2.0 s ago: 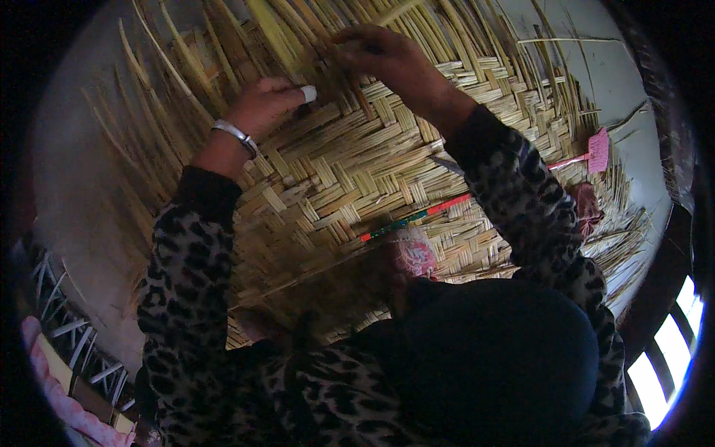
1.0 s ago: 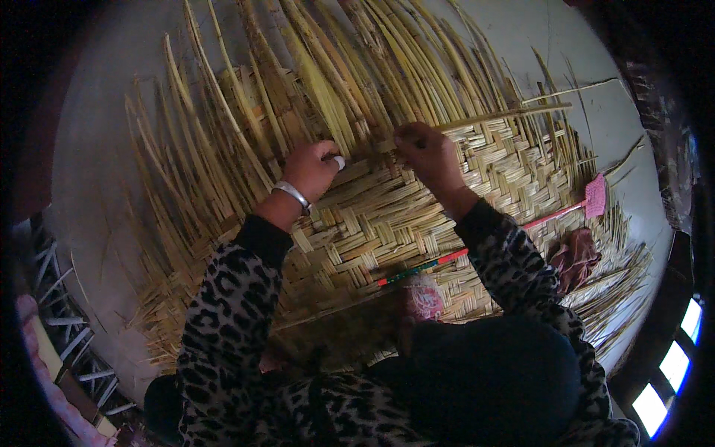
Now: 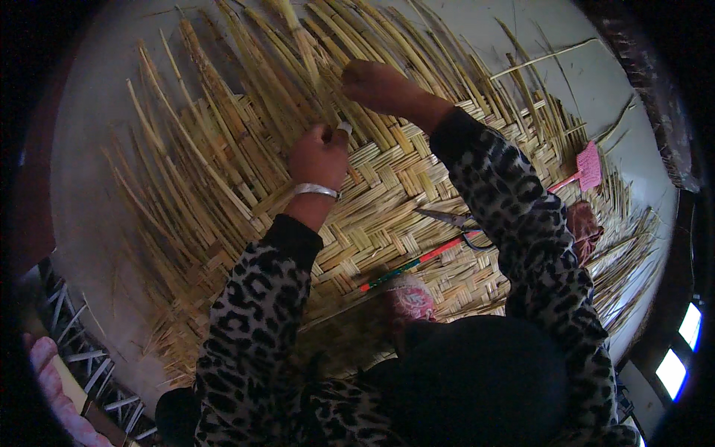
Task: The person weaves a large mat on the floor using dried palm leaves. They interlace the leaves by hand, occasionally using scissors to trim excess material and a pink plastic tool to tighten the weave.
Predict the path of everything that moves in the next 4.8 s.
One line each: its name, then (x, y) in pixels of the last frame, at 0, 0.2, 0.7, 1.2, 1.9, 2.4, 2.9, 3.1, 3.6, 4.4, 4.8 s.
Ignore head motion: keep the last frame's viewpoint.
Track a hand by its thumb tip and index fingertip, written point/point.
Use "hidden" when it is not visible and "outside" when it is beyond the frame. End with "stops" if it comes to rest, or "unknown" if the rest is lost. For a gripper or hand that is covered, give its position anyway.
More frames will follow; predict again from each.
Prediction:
flat dried leaf strip: (328, 106) (321, 114) (312, 113) (360, 111) (379, 126) (432, 107) (393, 90) stops
left hand: (343, 128)/(333, 135) (338, 130)/(332, 139) (333, 122)/(328, 133) (346, 133)/(346, 126) (341, 149)/(346, 134) (421, 119)/(404, 111) (404, 103)/(389, 113) (407, 102)/(393, 112) (399, 103)/(390, 116) stops
right hand: (341, 92)/(347, 79) (344, 86)/(349, 69) (355, 101)/(337, 87) (374, 85)/(365, 78) (410, 109)/(409, 103) (485, 93)/(477, 88) (392, 71)/(390, 63) (390, 66)/(397, 67) (405, 55)/(410, 46) (397, 55)/(392, 49) (384, 56)/(387, 50)

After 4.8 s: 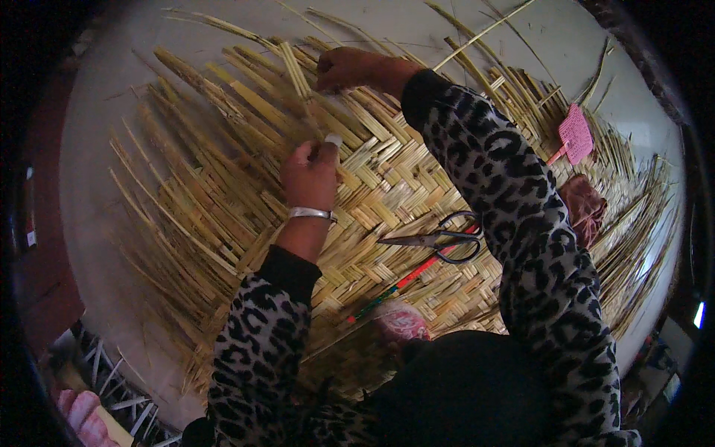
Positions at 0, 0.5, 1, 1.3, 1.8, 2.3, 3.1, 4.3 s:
flat dried leaf strip: (320, 127) (325, 129) (355, 124) (360, 141) (389, 114) (402, 92) (377, 93) hidden
long tapered dried leaf strip: (485, 31) (485, 31) (485, 31) (485, 31) (485, 31) (485, 31) (485, 31) (495, 14)
left hand: (331, 140)/(330, 155) (328, 136)/(329, 147) (342, 141)/(338, 136) (328, 157)/(327, 143) (364, 137)/(365, 114) (398, 103)/(389, 105) (384, 98)/(372, 99) (416, 236)/(408, 209)
right hand: (316, 90)/(321, 79) (330, 105)/(338, 98) (366, 87)/(364, 87) (393, 109)/(394, 104) (418, 91)/(410, 84) (392, 33)/(391, 28) (375, 44)/(371, 49) (447, 39)/(459, 47)

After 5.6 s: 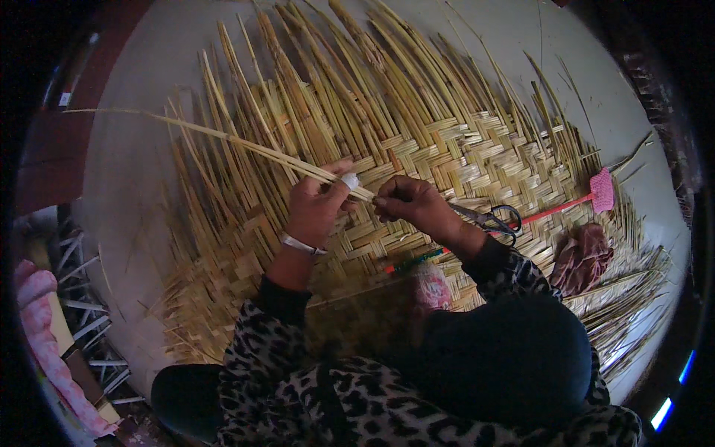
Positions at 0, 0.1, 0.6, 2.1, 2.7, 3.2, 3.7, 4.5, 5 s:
long tapered dried leaf strip: (255, 148) (247, 151) (254, 173) (495, 58) (452, 79) (453, 84) (389, 52) (395, 50) (396, 51)
bunch of wide yellow-green leaf strips: hidden hidden hidden (325, 102) (329, 98) (331, 110) (306, 79) (336, 84) (341, 83)
left hand: (350, 176)/(352, 171) (354, 181)/(354, 180) (303, 171)/(302, 165) (311, 82)/(295, 82) (315, 81)/(316, 85) (325, 97)/(304, 97) (296, 79)/(330, 79) (365, 61)/(352, 73) (373, 63)/(362, 59)
right hand: (380, 203)/(379, 202) (379, 203)/(380, 203) (407, 198)/(420, 195) (503, 115)/(502, 114) (459, 110)/(455, 109) (455, 102)/(452, 102) (398, 86)/(400, 84) (407, 79)/(397, 72) (403, 86)/(396, 83)

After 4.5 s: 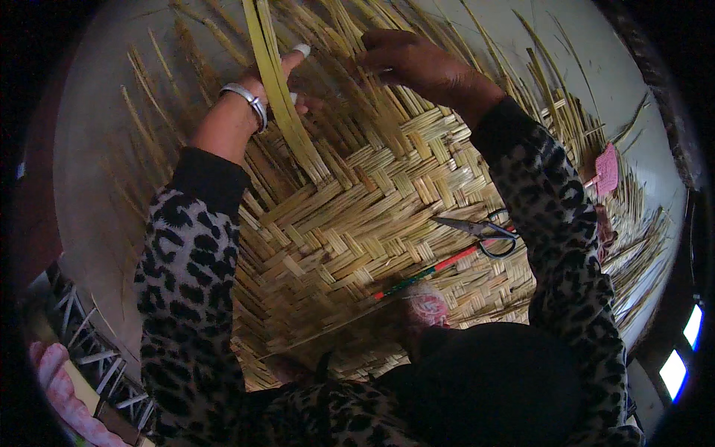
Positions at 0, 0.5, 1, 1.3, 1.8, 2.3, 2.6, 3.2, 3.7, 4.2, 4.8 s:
long tapered dried leaf strip: (344, 34) (348, 33) (354, 29) (354, 29) (309, 22) (280, 38) (267, 63) (262, 154) (328, 139) (333, 133) (334, 143)
bunch of wide yellow-green leaf strips: (277, 89) (282, 86) (273, 80) (275, 79) (237, 88) (253, 82) (248, 82) (270, 95) stops
left hand: (308, 52)/(297, 68) (319, 53)/(306, 48) (322, 95)/(318, 68) (328, 64)/(306, 69) (314, 57)/(342, 57) (294, 49)/(320, 58) (276, 54)/(306, 58) (226, 153)/(235, 149) (271, 188)/(272, 186) (272, 176)/(254, 171) (282, 178)/(273, 171)
right hand: (368, 70)/(353, 59) (363, 77)/(354, 72) (385, 69)/(366, 60) (383, 67)/(366, 55) (366, 65)/(361, 63) (373, 82)/(357, 70) (373, 92)/(362, 80) (400, 90)/(397, 85) (379, 100)/(391, 94) (374, 103)/(383, 100) (380, 107)/(388, 100)

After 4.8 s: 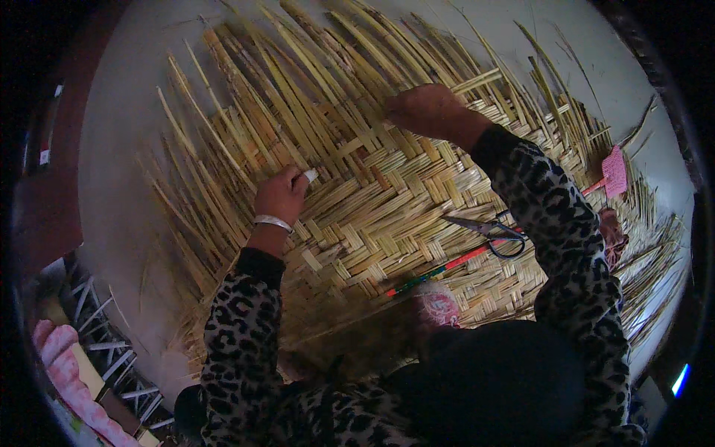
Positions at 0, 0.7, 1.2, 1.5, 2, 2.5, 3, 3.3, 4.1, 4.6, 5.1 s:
bunch of wide yellow-green leaf strips: (296, 110) (298, 110) (279, 93) (280, 101) (280, 108) (279, 110) (296, 105) (300, 102) (300, 107) hidden hidden
left hand: (304, 179)/(296, 173) (308, 135)/(291, 136) (314, 123)/(295, 129) (322, 138)/(306, 134) (323, 140)/(314, 137) (331, 169)/(300, 156) (351, 178)/(306, 147) (352, 175)/(304, 142) (359, 190)/(346, 163) (349, 184)/(344, 161) (328, 104)/(301, 95)
right hand: (394, 115)/(401, 109) (359, 127)/(355, 115) (320, 123)/(328, 126) (326, 131)/(337, 126) (331, 143)/(340, 139) (331, 149)/(334, 148) (344, 147)/(349, 142) (338, 137)/(333, 130) (349, 134)/(347, 118) (373, 173)/(380, 165) (370, 174)/(383, 163)

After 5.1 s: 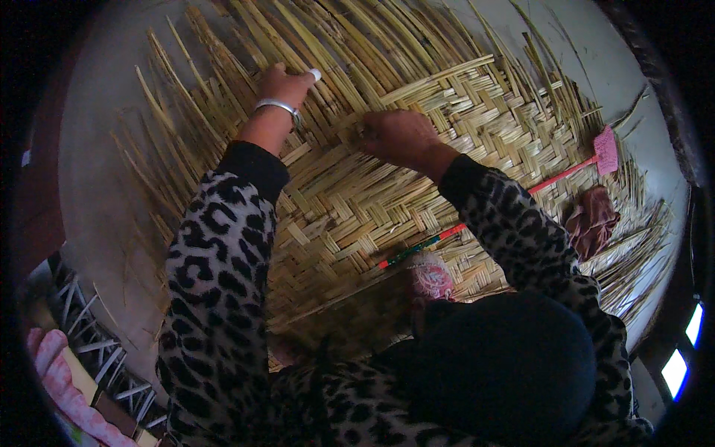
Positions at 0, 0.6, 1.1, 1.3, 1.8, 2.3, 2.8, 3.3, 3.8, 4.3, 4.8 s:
long tapered dried leaf strip: (347, 122) (350, 118) (399, 93) (421, 85) (389, 66) (383, 64) (406, 70) (414, 85) (421, 86) (467, 58) (454, 43)
left hand: (314, 72)/(285, 65) (320, 100)/(296, 93) (369, 104)/(370, 78) (403, 97)/(391, 84) (387, 80)/(377, 86) (387, 77)/(379, 88) (397, 83)/(385, 84) (396, 116)/(391, 93) (392, 112)/(398, 93) (466, 66)/(452, 61) (453, 52)/(437, 54)
right hand: (359, 141)/(372, 131) (353, 145)/(370, 135) (451, 80)/(436, 79) (464, 78)/(446, 77) (403, 46)/(402, 34) (386, 55)/(401, 49) (424, 41)/(418, 39) (447, 66)/(447, 56) (456, 65)/(453, 56) (485, 45)/(476, 36) (437, 40)/(433, 32)

